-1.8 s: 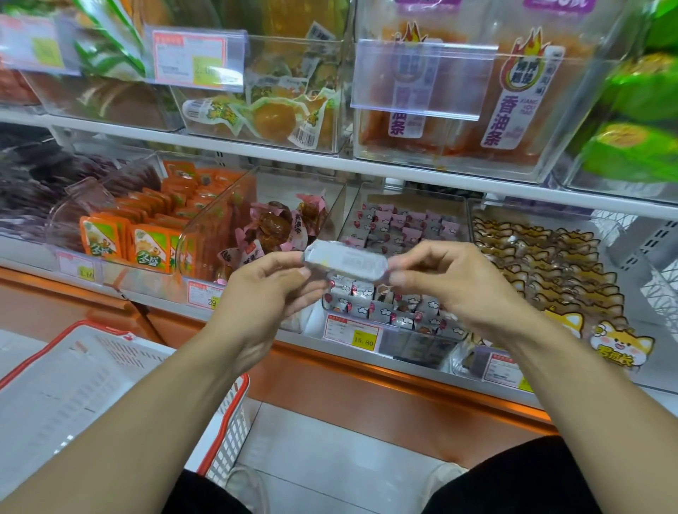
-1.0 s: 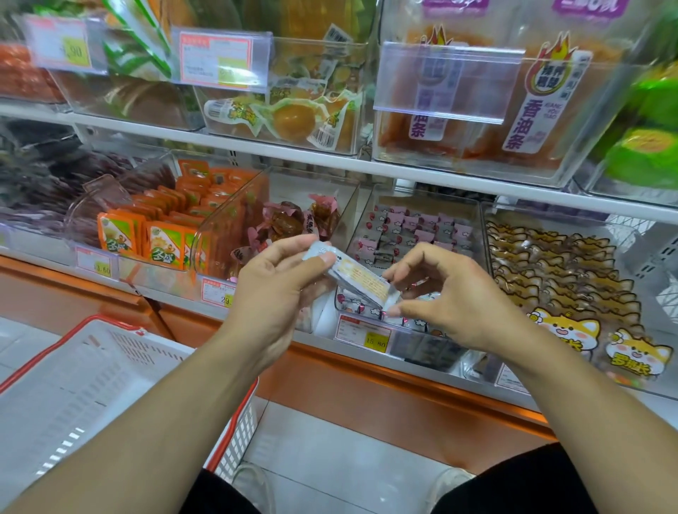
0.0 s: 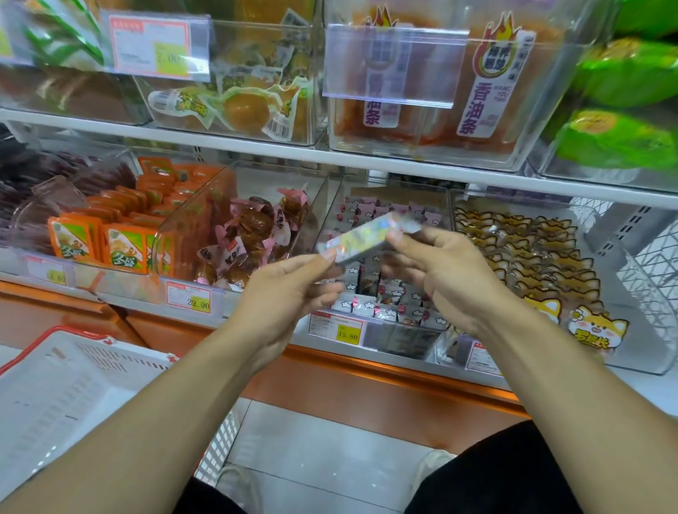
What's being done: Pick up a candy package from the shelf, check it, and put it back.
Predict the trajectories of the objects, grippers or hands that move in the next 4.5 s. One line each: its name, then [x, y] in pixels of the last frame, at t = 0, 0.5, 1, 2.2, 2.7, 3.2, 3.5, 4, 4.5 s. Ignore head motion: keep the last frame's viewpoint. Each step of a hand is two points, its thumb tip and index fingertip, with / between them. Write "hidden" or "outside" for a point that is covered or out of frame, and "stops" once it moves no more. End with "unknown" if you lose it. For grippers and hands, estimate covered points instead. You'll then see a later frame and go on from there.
small white cartoon candy packet: [363, 237] [396, 230] [377, 250] hidden hidden hidden hidden hidden hidden
small white cartoon candy packet: hidden hidden hidden [399, 252] [359, 250] [348, 251] [345, 254] [329, 281] [335, 285]
left hand: [334, 254]/[339, 259] [394, 281]/[372, 258] [391, 312]/[366, 280] [391, 326]/[378, 267] [322, 262]/[329, 263] [297, 260]/[303, 258] [295, 260]/[296, 262] [294, 264]/[290, 248] [306, 271]/[300, 252]
right hand: [389, 237]/[384, 233] [401, 229]/[414, 203] [381, 249]/[384, 225] [417, 222]/[411, 223] [401, 248]/[393, 247] [399, 251]/[392, 246] [384, 255]/[377, 249] [370, 297]/[362, 296] [369, 298]/[362, 291]

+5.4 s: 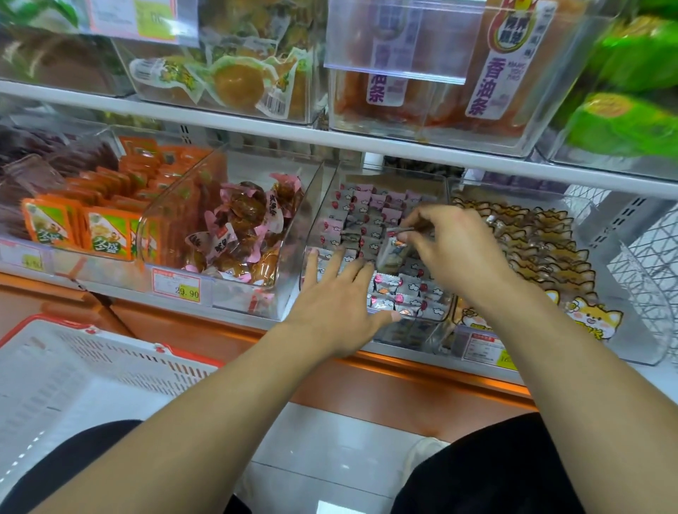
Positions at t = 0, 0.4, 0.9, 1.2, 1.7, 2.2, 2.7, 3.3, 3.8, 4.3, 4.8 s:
small white cartoon candy packet: hidden hidden [408, 261] [421, 231] [375, 240] [355, 266] [358, 248] [422, 252] hidden hidden hidden
small white cartoon candy packet: hidden hidden hidden hidden hidden hidden hidden hidden hidden [434, 236] [350, 248]
left hand: [399, 304]/[370, 256] [406, 313]/[372, 249] [401, 323]/[386, 262] [407, 274]/[374, 235] [327, 247]/[327, 243] [307, 265]/[307, 256] [310, 256]/[321, 247] [421, 301]/[398, 255] [428, 313]/[405, 258] [431, 306]/[397, 254] [307, 249]/[313, 249]
right hand: [398, 231]/[396, 229] [398, 257]/[388, 256] [418, 249]/[416, 250] [462, 206]/[461, 206] [419, 239]/[422, 239] [394, 283]/[399, 278] [397, 263]/[412, 256] [425, 238]/[429, 235] [439, 261]/[426, 252] [461, 207]/[457, 204] [395, 247]/[382, 247]

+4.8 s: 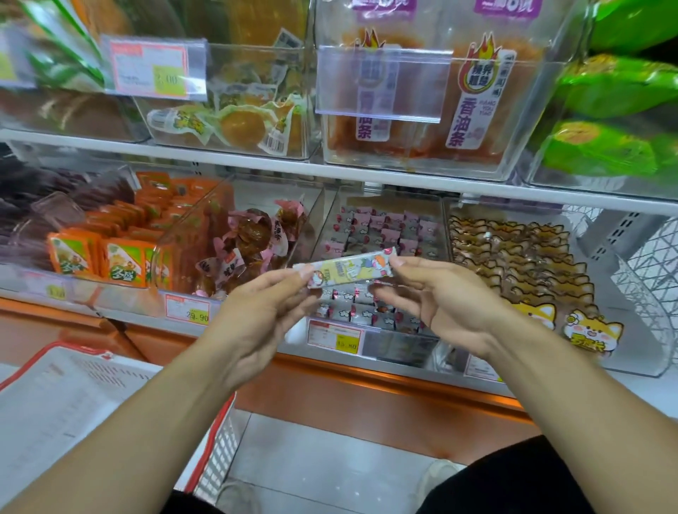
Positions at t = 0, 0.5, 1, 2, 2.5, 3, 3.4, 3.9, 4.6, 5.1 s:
small white cartoon candy packet: [349, 269] [334, 268] [329, 305] [432, 269] [438, 257] [439, 269] [434, 283] hidden hidden hidden
small white cartoon candy packet: hidden hidden hidden hidden hidden hidden hidden hidden [394, 261] [336, 315]
left hand: [307, 272]/[313, 272] [286, 281]/[283, 281] [282, 299]/[288, 284] [421, 307]/[403, 268] [436, 329]/[420, 288] [455, 343]/[421, 285] [447, 343]/[417, 277] [441, 327]/[418, 277] [354, 261]/[357, 262] [334, 311]/[331, 283]
right hand: [391, 267]/[379, 267] [375, 268]/[368, 261] [371, 314]/[369, 323] [436, 255]/[431, 251] [452, 229]/[450, 227] [448, 255]/[445, 254] [440, 272]/[438, 272] [434, 269]/[431, 257] [429, 245]/[427, 244] [355, 279]/[349, 273]

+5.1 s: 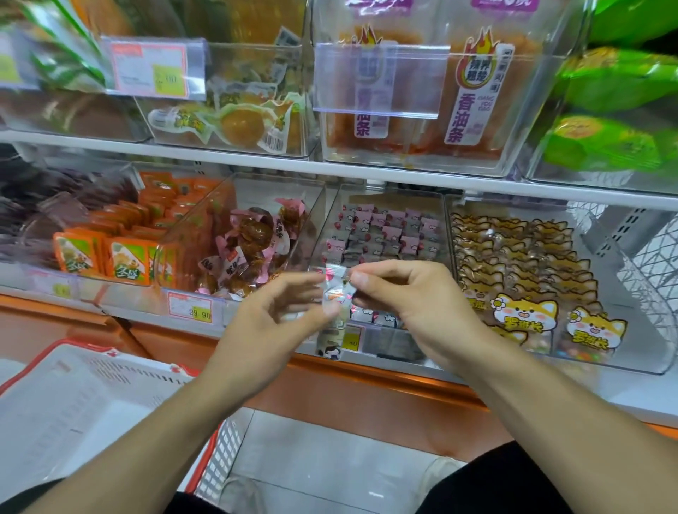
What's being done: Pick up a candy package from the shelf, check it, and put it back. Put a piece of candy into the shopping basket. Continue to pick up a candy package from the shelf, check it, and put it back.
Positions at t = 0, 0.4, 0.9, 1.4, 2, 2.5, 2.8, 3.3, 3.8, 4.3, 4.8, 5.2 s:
small white cartoon candy packet: [335, 312] [306, 301] [141, 353] [150, 448] [207, 470] [188, 460] stops
left hand: [334, 308]/[330, 281] [280, 282]/[280, 281] [125, 312]/[120, 318] [156, 454]/[151, 455] [199, 481]/[191, 473] [158, 388]/[161, 383] [217, 282]/[219, 281] [381, 285]/[380, 265] [409, 298]/[402, 278] [409, 309]/[397, 285] [410, 304]/[396, 285] [411, 304]/[398, 282]
right hand: [354, 276]/[348, 271] [315, 276]/[314, 274] [167, 316]/[166, 320] [180, 425]/[172, 422] [202, 416]/[192, 412] [173, 374]/[158, 374] [244, 305]/[226, 305] [423, 255]/[416, 254] [425, 263]/[411, 264] [412, 254]/[408, 258] [431, 268]/[428, 271] [430, 271]/[427, 269]

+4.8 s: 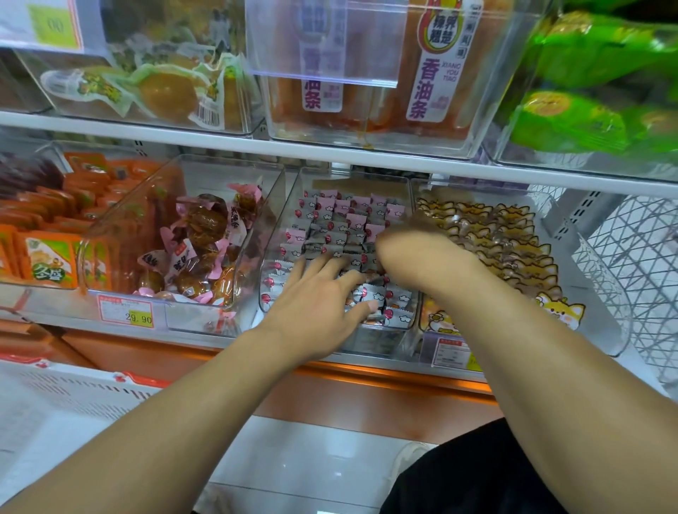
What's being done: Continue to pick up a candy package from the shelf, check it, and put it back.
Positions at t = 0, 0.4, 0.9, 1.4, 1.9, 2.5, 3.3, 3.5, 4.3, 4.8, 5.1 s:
small white cartoon candy packet: hidden hidden [382, 239] [345, 232] [321, 254] [288, 283] [388, 213] [381, 238] hidden hidden hidden
small white cartoon candy packet: hidden hidden hidden hidden hidden hidden hidden hidden hidden [356, 226] [323, 243]
left hand: [375, 298]/[361, 277] [375, 297]/[362, 273] [373, 301]/[363, 271] [322, 250]/[318, 241] [261, 260]/[266, 266] [255, 285]/[254, 232] [354, 269]/[348, 248] [384, 288]/[365, 265] [374, 303]/[355, 271] [364, 285]/[346, 258] [281, 249]/[287, 252]
right hand: [397, 257]/[394, 261] [396, 260]/[393, 259] [406, 212]/[399, 208] [387, 225]/[373, 224] [362, 240]/[367, 239] [331, 299]/[327, 299] [393, 211]/[417, 191] [383, 234]/[395, 213] [355, 247]/[347, 247] [385, 198]/[389, 199] [367, 241]/[363, 237]

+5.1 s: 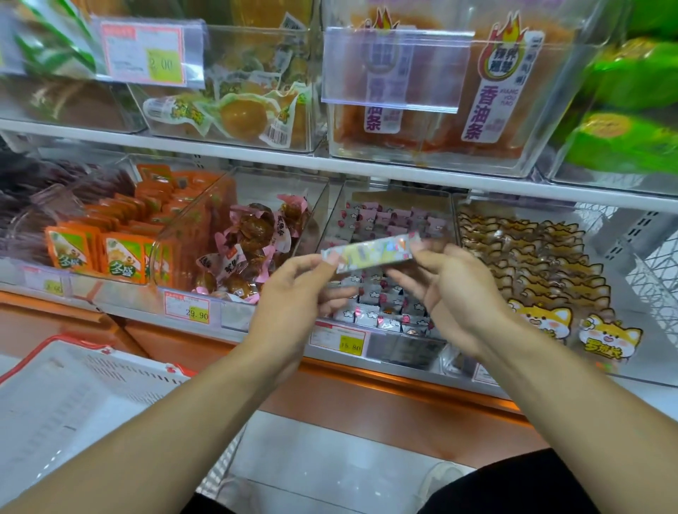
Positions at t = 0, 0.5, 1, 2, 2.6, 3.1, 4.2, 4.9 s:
small white cartoon candy packet: [370, 253] [337, 267] [339, 285] [406, 256] hidden hidden hidden hidden
small white cartoon candy packet: hidden hidden hidden hidden hidden [387, 238] [334, 277] [338, 291]
left hand: [331, 257]/[335, 260] [291, 267]/[298, 264] [298, 310]/[304, 290] [375, 279]/[369, 261] [385, 293]/[370, 271] [378, 289]/[366, 263] [285, 280]/[292, 272] [304, 294]/[302, 267]
right hand: [412, 253]/[408, 249] [381, 265]/[382, 261] [375, 295]/[374, 293] [397, 259]/[409, 240] [377, 258]/[376, 257] [411, 216]/[409, 214] [371, 280]/[378, 275] [383, 298]/[380, 292]

